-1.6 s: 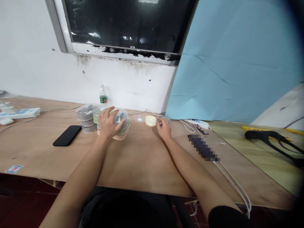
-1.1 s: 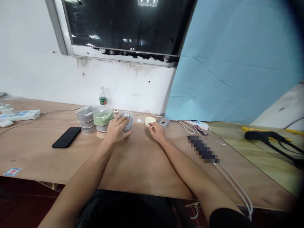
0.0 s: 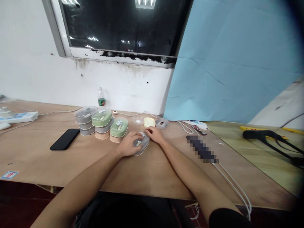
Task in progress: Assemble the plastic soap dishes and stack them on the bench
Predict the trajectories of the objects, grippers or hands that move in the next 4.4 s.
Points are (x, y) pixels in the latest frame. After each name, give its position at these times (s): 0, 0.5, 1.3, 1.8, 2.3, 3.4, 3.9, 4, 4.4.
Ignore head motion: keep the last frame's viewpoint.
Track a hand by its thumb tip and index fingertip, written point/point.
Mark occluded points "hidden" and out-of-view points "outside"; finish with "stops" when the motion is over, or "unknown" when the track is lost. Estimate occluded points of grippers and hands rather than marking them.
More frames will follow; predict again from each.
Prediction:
gray soap dish base: (141, 144) (139, 146) (141, 143) (141, 143) (141, 142) (140, 137) (139, 131) (143, 133) (165, 115)
clear soap dish lid: (141, 139) (141, 131) (139, 119) (138, 119) (136, 119) stops
left hand: (141, 146)/(145, 139) (138, 135)/(137, 125) (145, 146)/(146, 142) (145, 148)/(145, 143) (145, 148)/(144, 143) (141, 140)/(141, 134) (141, 137)/(142, 132) (142, 139)/(142, 131) (143, 142)/(144, 134)
right hand: (146, 131)/(145, 131) (147, 128)/(145, 126) (142, 122)/(143, 119) (142, 123)/(141, 120) (139, 122)/(137, 119) (145, 128)/(141, 126) (145, 132)/(142, 123) (149, 129)/(146, 124) (164, 122)/(168, 120)

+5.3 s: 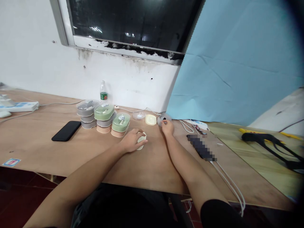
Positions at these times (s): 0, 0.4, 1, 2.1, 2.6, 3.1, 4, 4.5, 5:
clear soap dish lid: (122, 118) (122, 118) (122, 118) (122, 118) (122, 118) (122, 117) (125, 116) (131, 113) (140, 115)
cream drain tray: (141, 141) (141, 141) (141, 140) (141, 128) (153, 117) (151, 119) (152, 118) stops
left hand: (147, 141)/(147, 136) (147, 142)/(147, 137) (146, 143)/(146, 137) (144, 136)/(145, 128) (138, 129)/(138, 122) (130, 126)/(129, 119) (130, 125)/(130, 120) (134, 125)/(134, 117) (138, 129)/(135, 116)
right hand: (162, 122)/(162, 122) (164, 121)/(164, 121) (165, 123)/(164, 122) (147, 127)/(144, 122) (156, 118)/(155, 123) (154, 120)/(154, 123) (151, 124)/(150, 122) (148, 123)/(149, 118) (147, 118)/(145, 118)

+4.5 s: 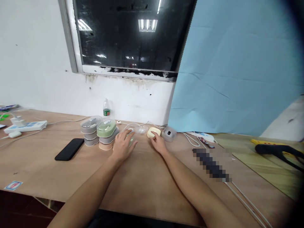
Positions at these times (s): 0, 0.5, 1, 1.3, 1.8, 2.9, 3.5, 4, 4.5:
clear soap dish lid: (132, 129) (142, 130) stops
left hand: (136, 141)/(135, 133) (140, 145)/(136, 132) (135, 143)/(133, 137) (133, 144)/(130, 137) (132, 145)/(129, 139) stops
right hand: (151, 138)/(151, 132) (148, 133)/(146, 133) (142, 127)/(146, 125) (142, 132)/(143, 127) (144, 131)/(143, 128) (150, 137)/(151, 135) (144, 134)/(144, 130) (138, 136)/(139, 130) (157, 132)/(157, 129)

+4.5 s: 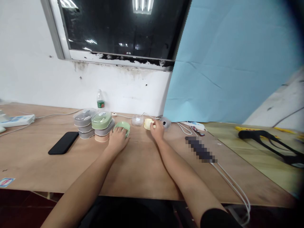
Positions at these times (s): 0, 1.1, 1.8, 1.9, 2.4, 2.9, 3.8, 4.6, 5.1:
green soap dish base: (122, 129) (122, 128) (130, 124) (124, 120) (132, 122) (133, 123) hidden hidden (157, 115)
cream drain tray: hidden hidden (133, 125) (132, 122) (151, 118) (149, 122) stops
left hand: (129, 138)/(126, 132) (130, 134)/(128, 129) (129, 128)/(132, 125) (123, 125)/(126, 123) (134, 134)/(135, 125) (135, 133)/(135, 125) (145, 143)/(139, 125) (143, 140)/(146, 135) (134, 136)/(134, 129)
right hand: (152, 123)/(152, 120) (163, 123)/(167, 119) (131, 139)/(130, 138) (134, 135)/(133, 135) (151, 124)/(149, 124) (150, 126)/(148, 123) unknown

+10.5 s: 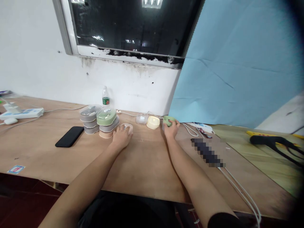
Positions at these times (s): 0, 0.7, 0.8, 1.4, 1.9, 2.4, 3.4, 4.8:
clear soap dish lid: (126, 127) (127, 127) (127, 127) (132, 120) (136, 115) (143, 116) stops
left hand: (132, 133)/(130, 128) (133, 134)/(130, 128) (133, 134)/(130, 128) (133, 126)/(129, 116) (135, 129)/(133, 122) (133, 138)/(130, 130) (134, 139)/(128, 132) (133, 139)/(129, 133)
right hand: (166, 124)/(168, 121) (165, 125)/(168, 122) (165, 124)/(169, 121) (135, 136)/(136, 128) (138, 130)/(135, 127) (145, 120)/(142, 116) (140, 121)/(137, 118) (144, 120)/(142, 118)

